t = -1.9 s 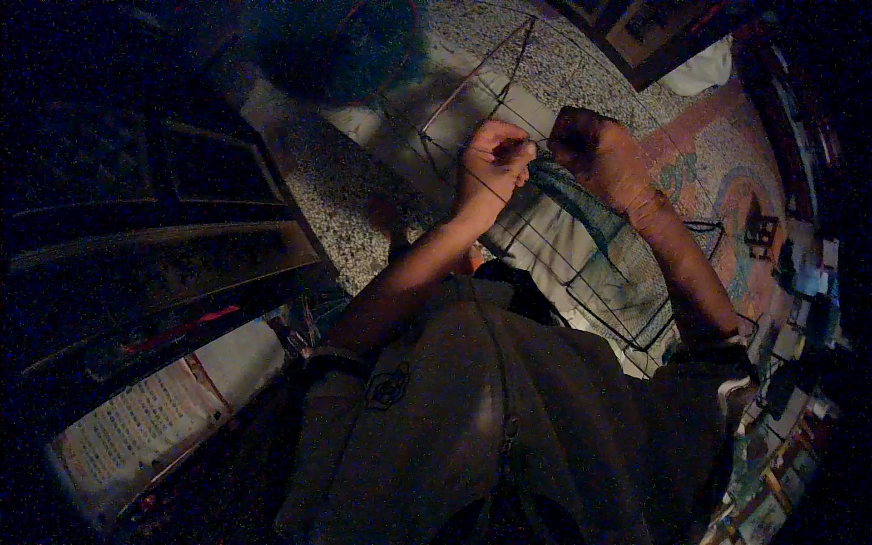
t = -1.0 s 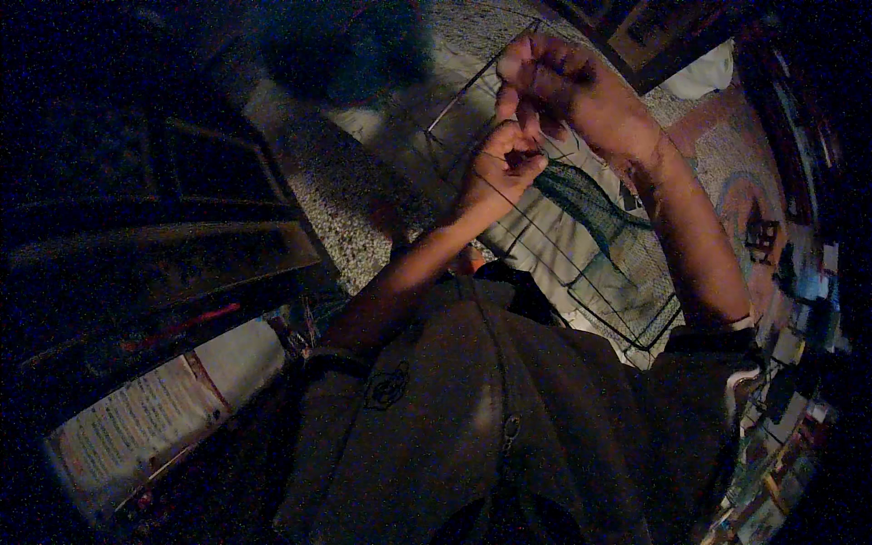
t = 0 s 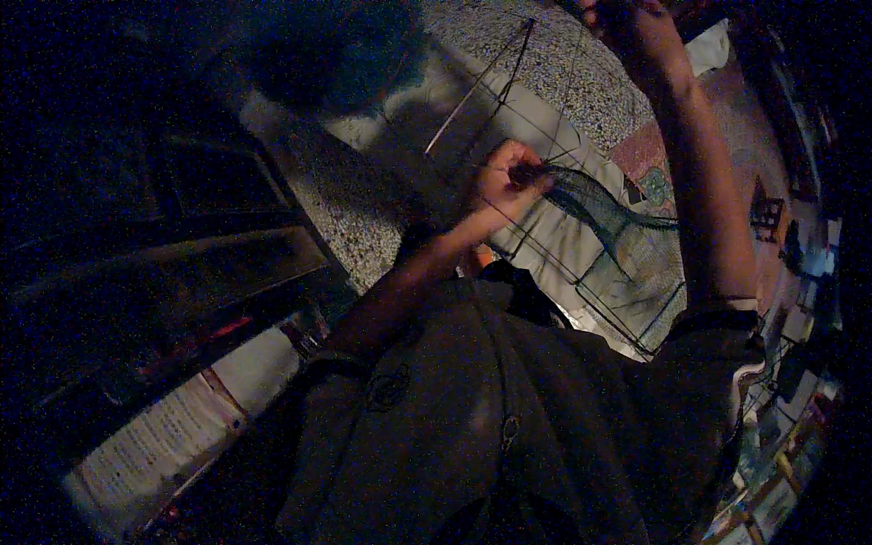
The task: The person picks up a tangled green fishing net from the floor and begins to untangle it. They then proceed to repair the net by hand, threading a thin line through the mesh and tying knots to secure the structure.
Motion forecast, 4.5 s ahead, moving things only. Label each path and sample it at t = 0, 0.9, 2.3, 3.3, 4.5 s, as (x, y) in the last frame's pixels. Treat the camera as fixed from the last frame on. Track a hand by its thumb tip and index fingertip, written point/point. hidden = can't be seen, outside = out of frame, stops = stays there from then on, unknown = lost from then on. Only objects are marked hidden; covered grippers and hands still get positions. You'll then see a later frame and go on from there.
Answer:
green fishing net: (597, 208) (550, 199) stops
thin dark line: (570, 89) (488, 85) (530, 79) (508, 94) (505, 37)
left hand: (549, 182)/(533, 157) (471, 47)/(490, 44) (497, 66)/(508, 63) (498, 68)/(508, 67) (508, 73)/(506, 73)
right hand: outside (493, 123)/(492, 125) (569, 47)/(563, 54) (507, 114)/(520, 101) (526, 20)/(518, 8)

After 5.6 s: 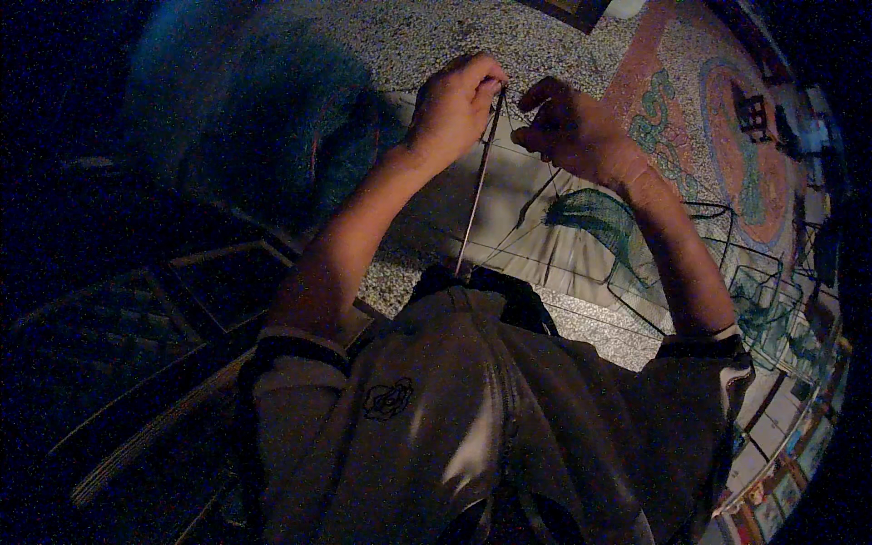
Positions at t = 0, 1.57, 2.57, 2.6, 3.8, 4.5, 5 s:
green fishing net: (599, 215) (601, 213) (587, 213) (587, 212) (580, 207) stops
thin dark line: (511, 109) (576, 123) hidden hidden (540, 180) (535, 173) (551, 160)
left hand: (495, 85)/(498, 80) (551, 215)/(550, 211) (541, 186)/(543, 191) (540, 187)/(542, 192) (547, 194)/(551, 208) (541, 191)/(546, 200) (549, 199)/(549, 206)
right hand: (528, 131)/(532, 115) (608, 52)/(583, 50) (552, 190)/(543, 184) (552, 190)/(544, 184) (550, 181)/(540, 170) (512, 159)/(501, 155) (492, 148)/(470, 138)

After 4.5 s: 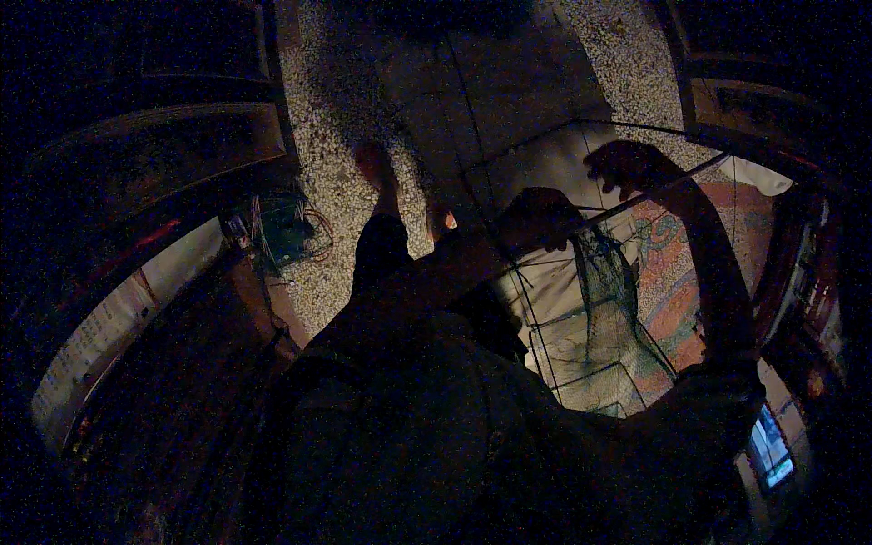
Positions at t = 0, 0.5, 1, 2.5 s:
right hand: (598, 176)/(587, 157) (565, 131)/(558, 102) (568, 130)/(559, 109) (600, 223)/(608, 222)

